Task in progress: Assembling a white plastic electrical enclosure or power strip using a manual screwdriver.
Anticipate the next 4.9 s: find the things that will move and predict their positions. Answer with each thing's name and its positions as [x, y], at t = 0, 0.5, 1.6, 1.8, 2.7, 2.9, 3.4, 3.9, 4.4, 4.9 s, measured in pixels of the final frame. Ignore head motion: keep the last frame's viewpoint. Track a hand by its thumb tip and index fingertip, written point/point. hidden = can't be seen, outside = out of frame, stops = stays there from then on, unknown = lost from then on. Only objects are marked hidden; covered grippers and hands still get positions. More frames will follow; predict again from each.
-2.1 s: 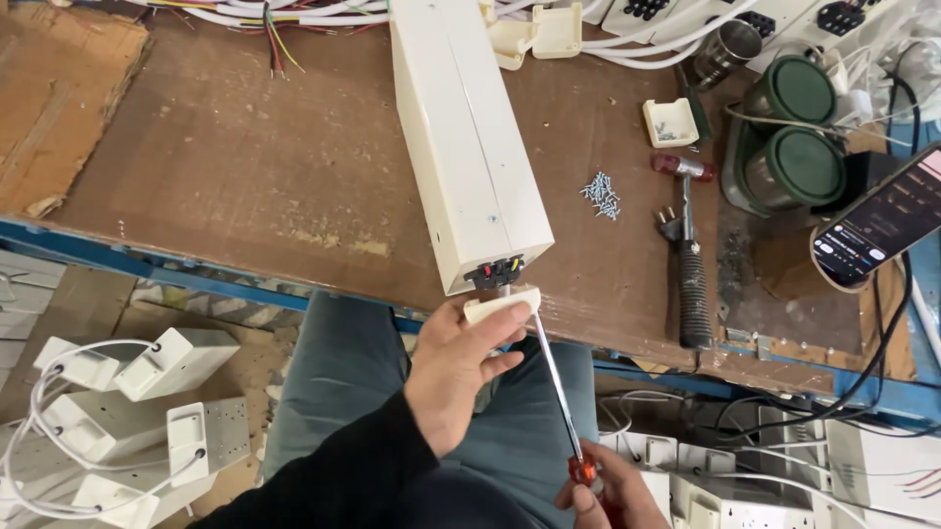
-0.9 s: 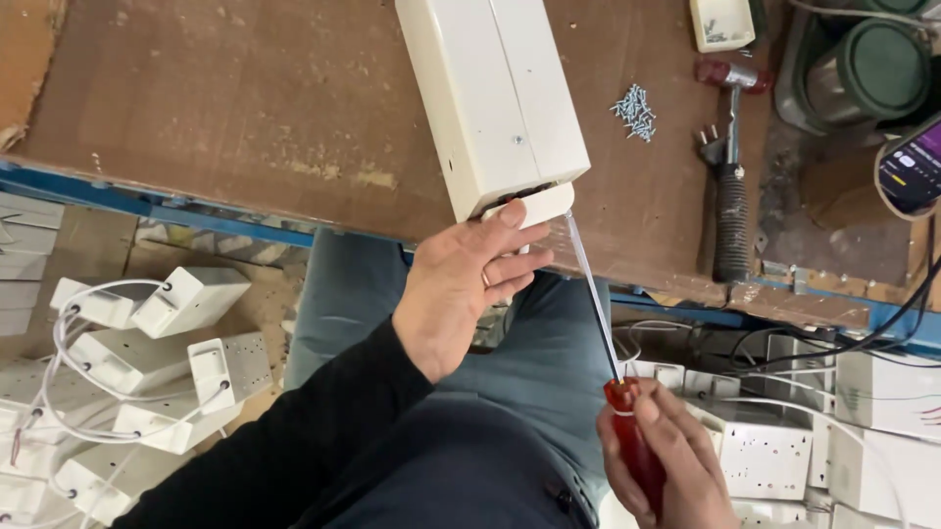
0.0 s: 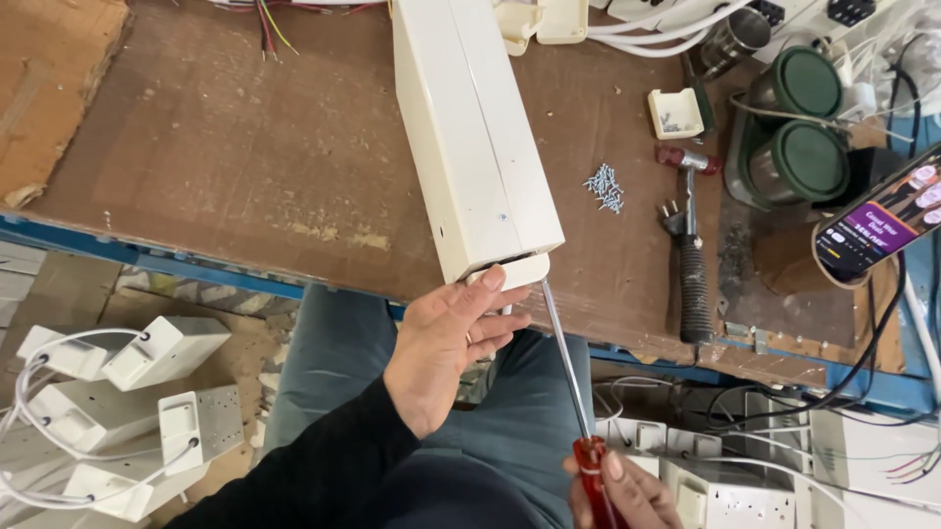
long white enclosure with cable: [473, 129] [473, 129] [470, 130] [473, 113] [456, 85] [462, 107] [423, 134] [266, 70] [342, 101] [291, 27]
cream plastic end cap: [512, 273] [507, 279] [507, 267] [506, 245] [507, 213] [512, 231] [491, 238] [380, 176] [413, 170] [420, 151]
red-handled screwdriver: [582, 420] [577, 421] [580, 404] [584, 390] [614, 321] [615, 334] [602, 340] [533, 261] [545, 245] [551, 241]
left hand: [489, 276]/[514, 285] [484, 289]/[510, 288] [479, 277]/[502, 290] [481, 257]/[503, 270] [478, 229]/[493, 249] [446, 195]/[420, 182] outside [279, 111]/[276, 107] outside [427, 59]/[410, 61]
right hand: [614, 460]/[583, 463] [604, 454]/[569, 467] [602, 453]/[596, 427] [616, 441]/[582, 421] [618, 364]/[627, 342] [621, 355]/[631, 340] [616, 349]/[626, 325] [554, 295]/[561, 266] [559, 284]/[573, 241] [576, 276]/[565, 261]

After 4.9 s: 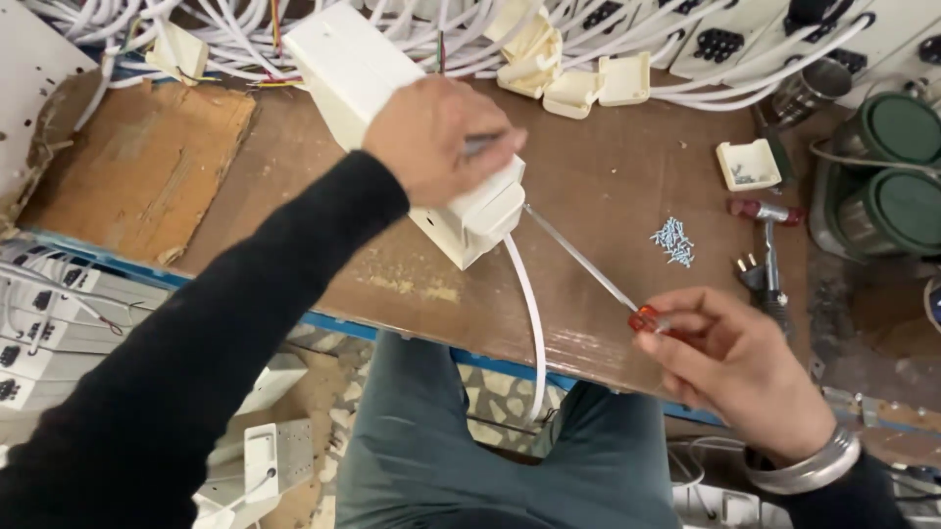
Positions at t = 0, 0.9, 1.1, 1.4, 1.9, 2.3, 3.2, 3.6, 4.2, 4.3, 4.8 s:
red-handled screwdriver: [625, 301] [615, 307] [625, 303] [619, 315] [625, 311] [623, 306] [618, 301] [618, 306] [609, 294] [618, 291] [604, 308]
left hand: [502, 131]/[487, 133] [495, 230]/[504, 192] [495, 229]/[504, 195] [497, 234]/[505, 197] [499, 236]/[508, 197] [493, 239]/[506, 200] [485, 232]/[496, 201] [485, 235]/[498, 200] [459, 250]/[494, 201] [468, 250]/[496, 200] [473, 240]/[483, 211]
right hand: [653, 341]/[641, 322] [651, 332]/[635, 350] [642, 344]/[660, 315] [648, 354]/[630, 338] [652, 352]/[648, 320] [657, 330]/[640, 331] [657, 331]/[631, 336] [655, 334]/[646, 326] [628, 336]/[631, 318] [629, 336]/[646, 306] [625, 324]/[620, 323]

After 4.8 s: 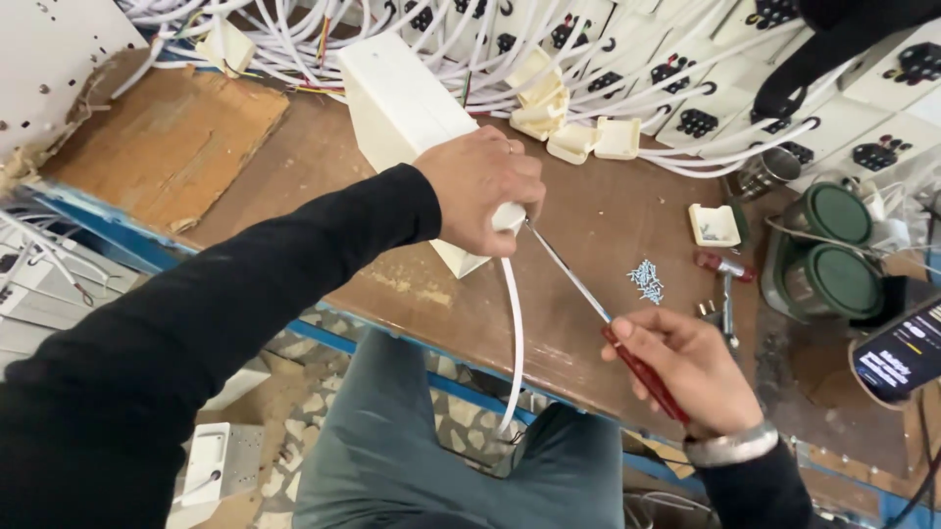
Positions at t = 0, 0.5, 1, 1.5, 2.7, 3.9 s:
red-handled screwdriver: [604, 316] [552, 357] [534, 372] [583, 378] [643, 388] [649, 399]
left hand: [501, 241]/[514, 217] [509, 140]/[535, 149] [507, 146]/[536, 151] [513, 149]/[535, 155] [583, 282]/[592, 266] [621, 307]/[644, 283]
right hand: [623, 329]/[616, 331] [565, 378]/[562, 376] [555, 389]/[552, 389] [589, 408]/[590, 395] [662, 418]/[641, 407] [666, 433]/[654, 417]

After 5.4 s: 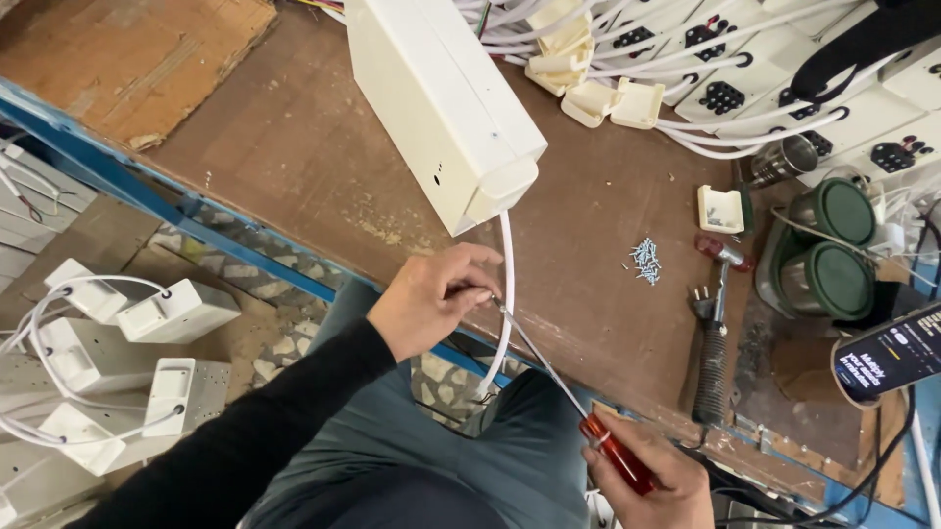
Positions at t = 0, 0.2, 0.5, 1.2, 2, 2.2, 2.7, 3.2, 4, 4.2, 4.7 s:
long white enclosure with cable: [444, 106] [444, 106] [444, 106] [444, 106] [444, 106] [444, 106] [444, 106] [444, 106] [444, 106] [442, 137] [446, 121]
cream plastic end cap: [503, 188] [503, 188] [503, 188] [503, 193] [497, 193] [495, 193] [504, 193] [501, 193] [514, 195] [512, 209] [512, 211]
red-handled screwdriver: [576, 406] [577, 401] [565, 386] [573, 354] [584, 341] [577, 333] [586, 312] [585, 311] [566, 338] [566, 339] [598, 326]
left hand: [480, 292]/[495, 260] [479, 293]/[490, 262] [481, 261]/[489, 252] [497, 193]/[502, 200] [499, 190]/[502, 200] [498, 189]/[503, 200] [506, 188]/[509, 200] [504, 186]/[501, 199] [440, 114]/[428, 123] [447, 3]/outside [462, 1]/outside
right hand: [591, 456]/[602, 411] [589, 451]/[599, 411] [568, 434]/[581, 396] [576, 393]/[590, 358] [592, 382]/[604, 346] [589, 377]/[601, 343] [596, 357]/[610, 318] [601, 350]/[606, 312] [585, 372]/[589, 358] [578, 375]/[598, 350] [608, 365]/[623, 343]

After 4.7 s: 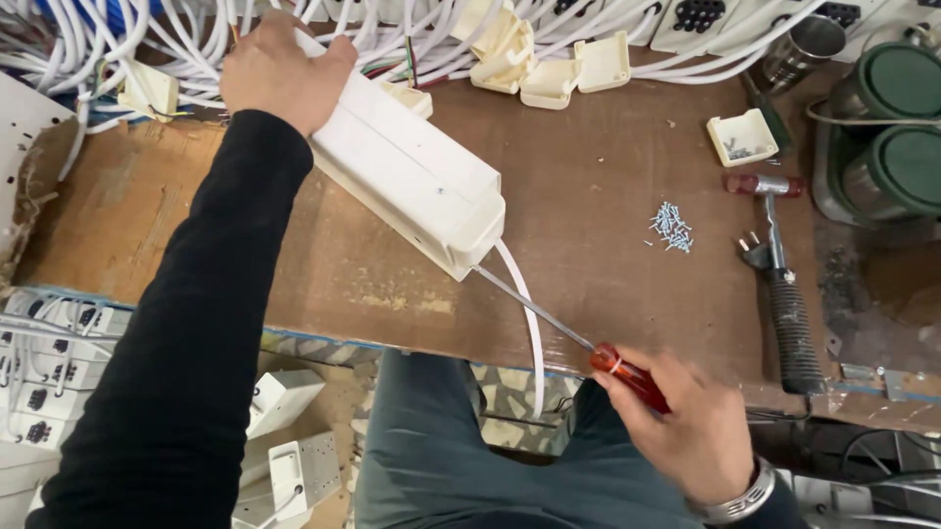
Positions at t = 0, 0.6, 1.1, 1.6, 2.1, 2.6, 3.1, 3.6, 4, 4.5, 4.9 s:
long white enclosure with cable: [390, 159] [389, 161] [383, 160] [400, 165] [394, 165] [392, 165] [396, 161] [388, 165] [347, 151] [346, 144] [349, 155]
cream plastic end cap: [476, 231] [470, 231] [468, 238] [472, 237] [467, 231] [463, 233] [467, 233] [462, 238] [449, 234] stops
red-handled screwdriver: [582, 342] [565, 356] [563, 362] [563, 357] [549, 362] [550, 358] [553, 362] [552, 358] stops
left hand: [342, 46]/[296, 35] [330, 50]/[285, 41] [326, 60]/[285, 43] [332, 50]/[286, 35] [324, 51]/[276, 38] [320, 49]/[274, 33] [320, 49]/[273, 41] [315, 53]/[278, 35] [424, 155]/[423, 138] [440, 180]/[447, 164] [434, 185]/[446, 165]
right hand: [602, 387]/[617, 352] [598, 385]/[591, 373] [585, 399]/[593, 390] [596, 388]/[598, 370] [586, 378]/[576, 401] [572, 392]/[579, 372] [589, 374]/[578, 386] [576, 392]/[574, 373] [578, 380]/[587, 350] [582, 372]/[575, 372] [567, 378]/[568, 360]

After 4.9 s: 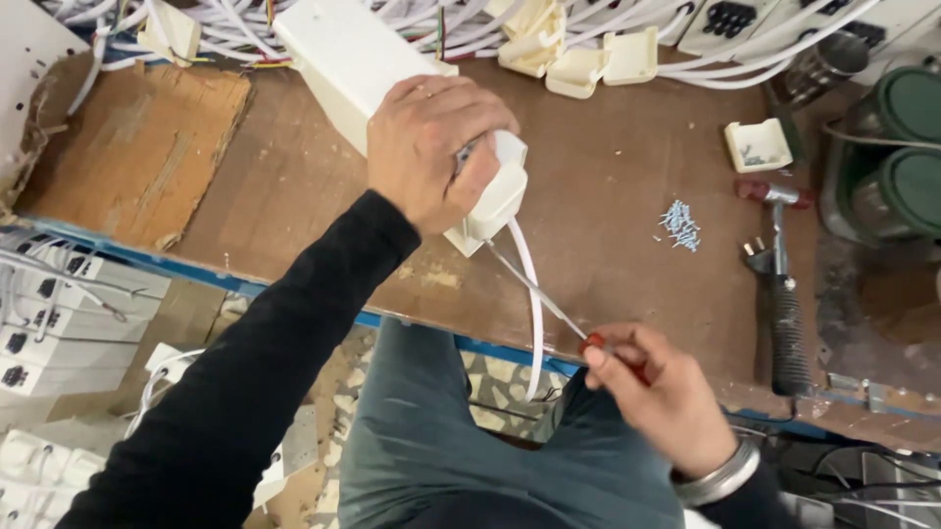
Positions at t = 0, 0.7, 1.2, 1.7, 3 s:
red-handled screwdriver: [576, 331] [574, 332] [622, 304] [619, 303] [631, 292]
right hand: [593, 358]/[593, 341] [592, 355]/[590, 344] [635, 344]/[650, 319] [634, 344]/[648, 316] [646, 323]/[662, 292]

